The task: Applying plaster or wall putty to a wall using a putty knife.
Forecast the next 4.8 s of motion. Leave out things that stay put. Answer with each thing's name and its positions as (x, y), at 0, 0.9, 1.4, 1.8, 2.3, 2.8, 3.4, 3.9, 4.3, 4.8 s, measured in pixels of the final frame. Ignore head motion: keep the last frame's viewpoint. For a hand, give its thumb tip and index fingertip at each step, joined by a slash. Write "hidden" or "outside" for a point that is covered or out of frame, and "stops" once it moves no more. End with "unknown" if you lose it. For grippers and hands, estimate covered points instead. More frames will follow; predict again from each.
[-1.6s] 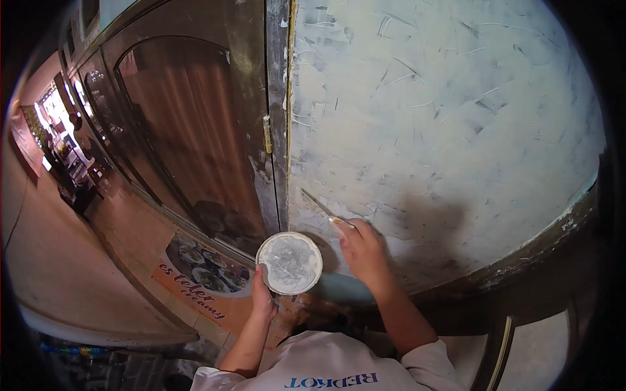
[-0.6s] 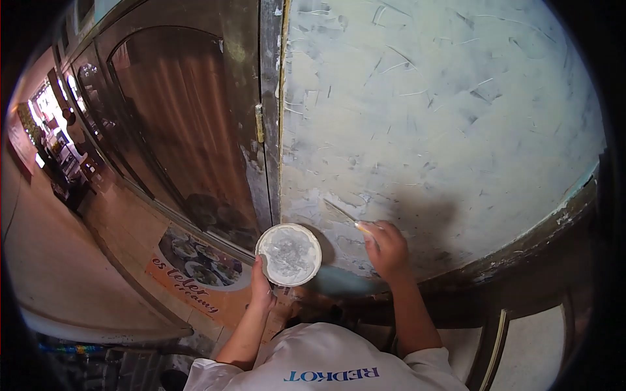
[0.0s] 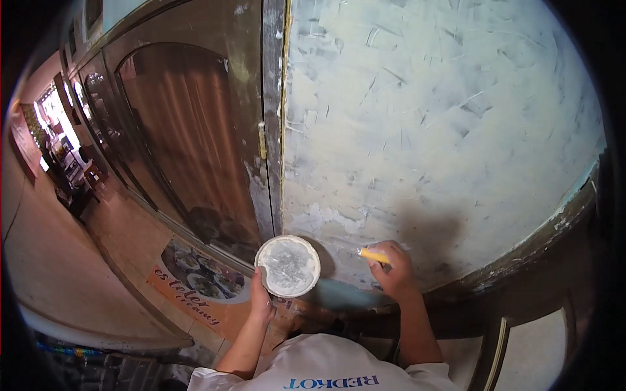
putty knife with yellow handle: (359, 251) (285, 244) (321, 175) (351, 122) (360, 101) (306, 151) (293, 153) (291, 139) (288, 128) (291, 117)
round white lid holding putty: (288, 266) (275, 258) (280, 248) (282, 247) (292, 244) (284, 249) (275, 255) (271, 255) (266, 256) (264, 256)
left hand: (255, 267)/(269, 261) (241, 263)/(255, 253) (245, 251)/(262, 240) (248, 251)/(264, 240) (257, 246)/(274, 236) unknown
right hand: (373, 261)/(372, 247) (322, 254)/(309, 233) (352, 183)/(331, 171) (396, 123)/(376, 116) (410, 104)/(387, 99) (355, 170)/(345, 141) (294, 187)/(291, 178) (291, 173)/(285, 166) (286, 164)/(280, 157) (290, 151)/(283, 144)

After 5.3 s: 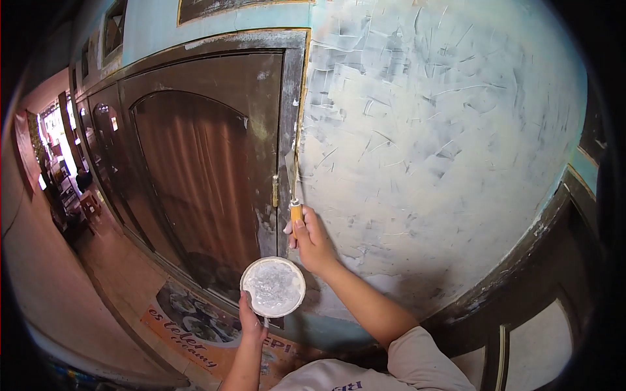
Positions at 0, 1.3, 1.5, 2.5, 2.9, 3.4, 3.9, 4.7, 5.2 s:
putty knife with yellow handle: (295, 191) (293, 180) (291, 182) (292, 182) (291, 185) (292, 180) (285, 219) (323, 263) (327, 269)
round white lid holding putty: (273, 286) (266, 288) (265, 288) (264, 290) (264, 290) (260, 285) (255, 278) (264, 288) (269, 295)
right hand: (297, 221)/(291, 211) (290, 211)/(288, 197) (288, 213)/(285, 200) (287, 212)/(293, 198) (287, 213)/(294, 201) (289, 208)/(298, 197) (304, 237)/(306, 221) (350, 268)/(347, 256) (354, 273)/(348, 261)

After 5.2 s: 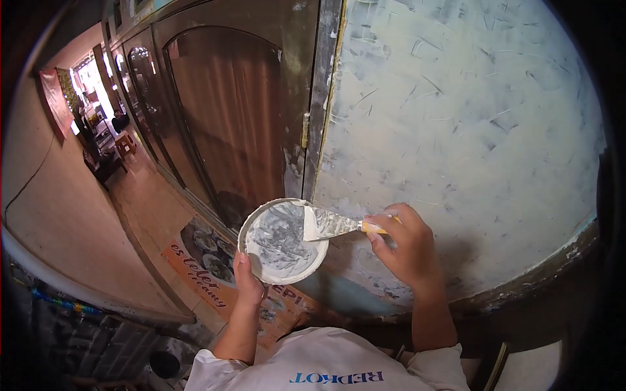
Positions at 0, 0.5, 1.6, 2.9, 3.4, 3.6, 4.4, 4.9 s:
putty knife with yellow handle: (349, 226) (354, 227) (343, 242) (318, 258) (332, 228) (333, 229) (332, 235) (330, 234)
round white lid holding putty: (284, 241) (291, 252) (323, 262) (297, 231) (300, 233) (298, 233) (302, 228) (306, 234)
left hand: (239, 253)/(251, 234) (248, 257)/(262, 238) (289, 248)/(302, 241) (262, 239)/(274, 231) (260, 242)/(276, 231) (261, 241)/(276, 232) (270, 250)/(269, 230) (273, 254)/(272, 233)
right hand: (377, 237)/(374, 222) (384, 236)/(378, 219) (372, 245)/(363, 232) (340, 275)/(338, 261) (358, 247)/(354, 234) (359, 247)/(353, 234) (351, 251)/(352, 238) (345, 252)/(346, 238)

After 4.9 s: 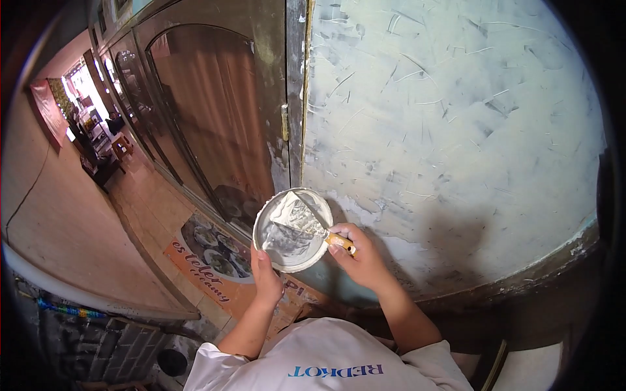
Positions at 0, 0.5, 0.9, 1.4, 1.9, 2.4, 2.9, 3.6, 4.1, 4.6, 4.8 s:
putty knife with yellow handle: (316, 229) (336, 227) (338, 230) (362, 211) (365, 194) (372, 156) outside outside hidden hidden hidden
round white lid holding putty: (292, 230) (295, 226) (300, 219) (303, 207) (315, 198) (303, 163) (300, 157) (302, 200) (296, 213) (306, 218) (308, 217)
left hand: (258, 252)/(259, 230) (253, 236)/(273, 224) (255, 229)/(280, 220) (254, 216)/(281, 204) (262, 200)/(292, 190) (247, 170)/(277, 154) (241, 165)/(273, 146) (251, 201)/(280, 189) (251, 215)/(278, 204) (264, 219)/(289, 209) (267, 218)/(291, 209)
right hand: (332, 247)/(333, 233) (357, 244)/(355, 229) (360, 245)/(356, 228) (384, 229)/(384, 216) (396, 218)/(383, 194) (415, 173)/(400, 162) outside unknown

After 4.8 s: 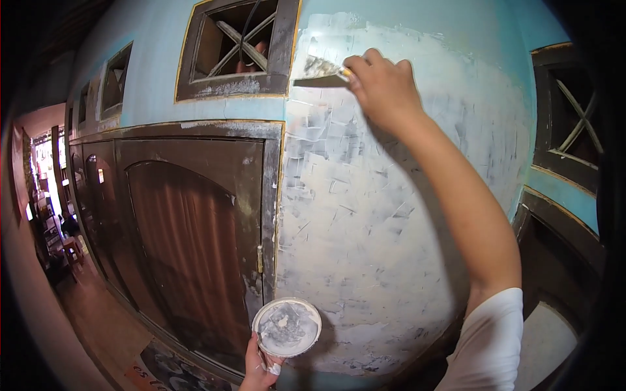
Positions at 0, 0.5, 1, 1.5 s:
putty knife with yellow handle: (334, 70) (338, 75) (347, 92) (343, 105)
right hand: (356, 78)/(354, 69) (362, 80)/(357, 71) (372, 102)/(368, 91) (369, 115)/(363, 107)

